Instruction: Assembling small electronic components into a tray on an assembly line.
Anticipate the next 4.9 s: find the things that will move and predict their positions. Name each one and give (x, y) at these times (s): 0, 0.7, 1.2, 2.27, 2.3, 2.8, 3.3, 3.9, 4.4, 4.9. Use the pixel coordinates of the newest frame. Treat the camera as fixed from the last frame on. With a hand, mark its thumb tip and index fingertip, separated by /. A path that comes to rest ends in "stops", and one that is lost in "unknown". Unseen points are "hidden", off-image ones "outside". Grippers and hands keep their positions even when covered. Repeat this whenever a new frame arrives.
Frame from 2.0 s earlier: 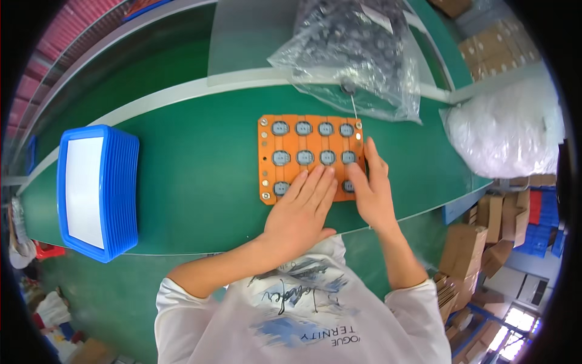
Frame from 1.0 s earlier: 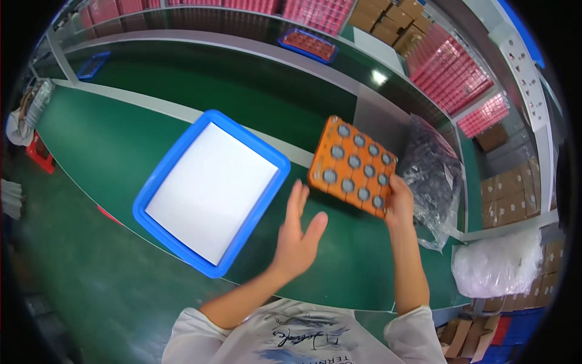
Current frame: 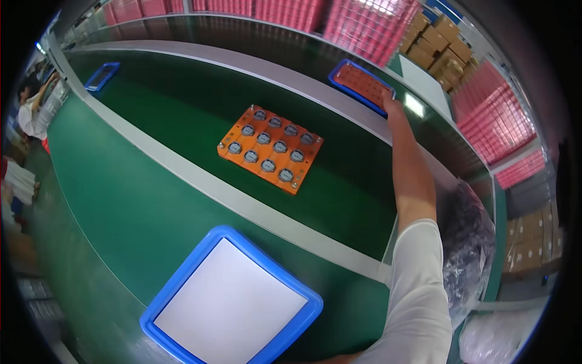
orange fixture plate: (361, 86) (324, 327) outside (392, 338) (386, 334) (384, 337) (393, 330) stops
blue plastic tray: (361, 87) (315, 280) outside (267, 349) (269, 349) (218, 292) (216, 303) (259, 318) stops
left hand: (397, 341)/(405, 333) outside/(390, 359) (238, 348)/(214, 321) (244, 355)/(236, 338) (244, 356)/(236, 338) (219, 276)/(190, 233) (218, 287)/(193, 247) (396, 329)/(404, 312) (424, 263)/(429, 250) (389, 305)/(399, 299)
right hand: (380, 90)/(388, 100) (393, 230)/(392, 217) (306, 268)/(320, 257) (391, 272)/(388, 270) (382, 269)/(381, 268) (348, 343)/(361, 317) (400, 321)/(415, 299) (420, 259)/(439, 244) (435, 266)/(443, 256) (405, 311)/(410, 306)

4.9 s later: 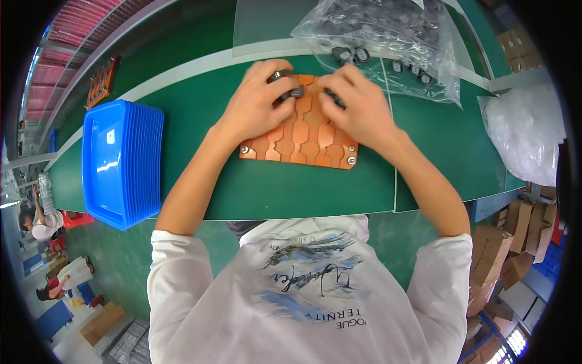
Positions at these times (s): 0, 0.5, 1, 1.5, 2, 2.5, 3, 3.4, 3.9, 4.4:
orange fixture plate: (301, 125) (302, 119) (303, 125) (283, 121) (302, 122) (299, 128) stops
small gray component: hidden hidden hidden (297, 82) (297, 82) (330, 92) (276, 106) (282, 94) stops
small gray component: hidden hidden hidden (268, 141) (269, 134) (270, 126) (261, 115) (257, 95) hidden hidden
small gray component: hidden hidden hidden (279, 152) (279, 152) (279, 152) (279, 152) (265, 113) hidden hidden
left hand: (289, 98)/(295, 83) (278, 134)/(243, 90) (295, 106)/(245, 75) (248, 52)/(223, 33) (284, 116)/(265, 72) (259, 140)/(265, 123) (258, 125)/(258, 116) (256, 104)/(257, 94) (270, 107)/(269, 101) (270, 98)/(264, 95)
right hand: (322, 97)/(321, 86) (318, 125)/(324, 75) (317, 159)/(344, 108) (324, 160)/(338, 116) (322, 184)/(344, 138) (342, 98)/(338, 87) (280, 110)/(284, 97) (291, 104)/(292, 93) (294, 99)/(292, 87) (291, 96)/(293, 84)

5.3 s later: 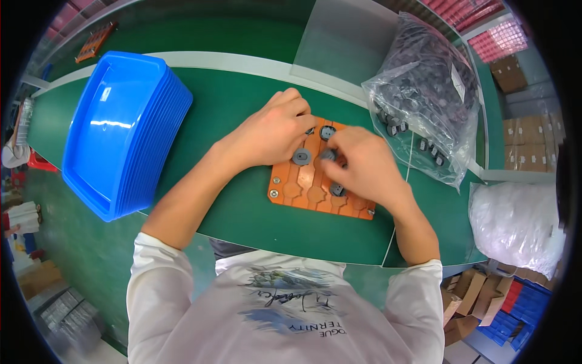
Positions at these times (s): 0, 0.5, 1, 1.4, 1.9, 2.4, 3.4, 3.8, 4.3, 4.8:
small gray component: (347, 171) (347, 171) (347, 171) (347, 171) (347, 171) (347, 171) (337, 162) (322, 163) stops
small gray component: (327, 156) (354, 140) (366, 140) (365, 142) (364, 144) (363, 144) (372, 145) stops
small gray component: (302, 157) (302, 157) (302, 157) (302, 157) (302, 157) (306, 155) (313, 149) (298, 158) stops
small gray component: hidden hidden (263, 145) (270, 124) (333, 135) (352, 141) stops
left hand: (300, 138)/(314, 125) (300, 138)/(316, 126) (252, 156)/(262, 127) (257, 133)/(269, 114) (341, 144)/(350, 125) (338, 147)/(353, 136) (300, 158)/(313, 146) (286, 165)/(298, 158) (287, 165)/(305, 155) (292, 171)/(302, 156)
right hand: (328, 161)/(333, 147) (353, 147)/(348, 130) (367, 145)/(370, 132) (365, 150)/(370, 136) (361, 151)/(363, 137) (364, 152)/(364, 137) (330, 170)/(337, 156) (314, 171)/(324, 157) (316, 171)/(322, 160) (319, 173)/(328, 160)

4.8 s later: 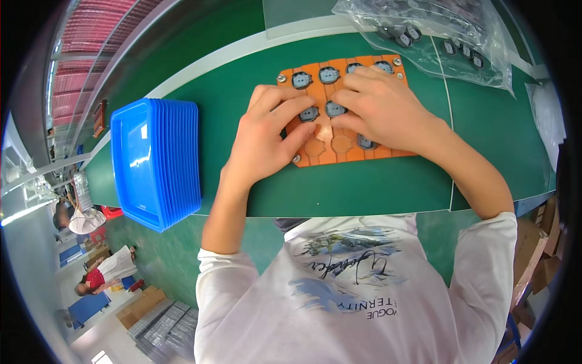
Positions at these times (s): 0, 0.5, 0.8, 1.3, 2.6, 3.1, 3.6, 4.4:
small gray component: hidden (389, 118) (388, 102) stops
small gray component: (366, 141) (365, 137) (362, 139) (365, 103) stops
small gray component: hidden hidden hidden hidden hidden (318, 145) (312, 144) (302, 142)
small gray component: hidden hidden hidden hidden (411, 42) (334, 142) stops
left hand: (309, 128)/(310, 110) (364, 138)/(359, 122) (366, 142)/(360, 127) (356, 115)/(362, 100) (333, 90)/(343, 80) (317, 157)/(319, 140) (327, 153)/(323, 141) (311, 157)/(316, 149)
right hand: (341, 119)/(343, 102) (390, 123)/(390, 109) (389, 108)/(379, 93) (387, 110)/(385, 92) (412, 52)/(409, 34) (352, 159)/(337, 135) (359, 149)/(351, 131) (390, 71)/(391, 57)

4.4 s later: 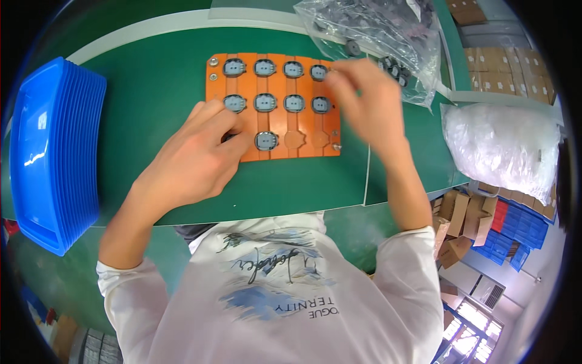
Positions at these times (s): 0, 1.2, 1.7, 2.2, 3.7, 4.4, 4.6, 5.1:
small gray component: (228, 137) (240, 143) (240, 142) (237, 142) (231, 141) (231, 141) (231, 141) hidden
small gray component: hidden hidden hidden hidden (341, 140) (308, 137) (316, 139) (309, 141)
left hand: (231, 155)/(239, 146) (237, 149)/(243, 136) (235, 152)/(240, 138) (234, 153)/(241, 137) (343, 164)/(358, 119) (308, 150)/(316, 139) (314, 151)/(332, 135) (304, 150)/(324, 137)
right hand: (330, 78)/(334, 66) (302, 149)/(303, 130) (299, 154)/(298, 130) (302, 163)/(296, 141) (354, 125)/(345, 109) (377, 88)/(376, 79) (368, 56)/(371, 41) (374, 71)/(379, 61)

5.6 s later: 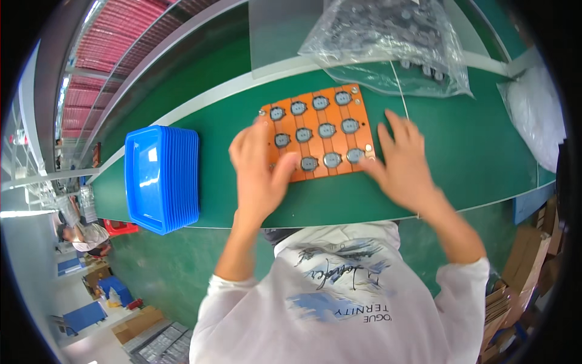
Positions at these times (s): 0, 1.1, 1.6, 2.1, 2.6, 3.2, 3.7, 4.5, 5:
orange fixture plate: (316, 133) (180, 86) (135, 117) stops
blue plastic tray: (145, 178) (161, 175) (163, 171) (165, 168) (141, 181) (306, 141) (322, 136) (309, 149) (308, 150)
left hand: (298, 159)/(271, 121) (153, 194)/(137, 192) (156, 193)/(138, 189) (156, 187)/(140, 182) (123, 204)/(121, 200) (273, 157)/(267, 148) (294, 147)/(276, 131) (282, 157)/(273, 124) (331, 174)/(313, 132)
right hand: (365, 159)/(383, 129) (199, 73)/(202, 73) (167, 90)/(171, 79) unknown

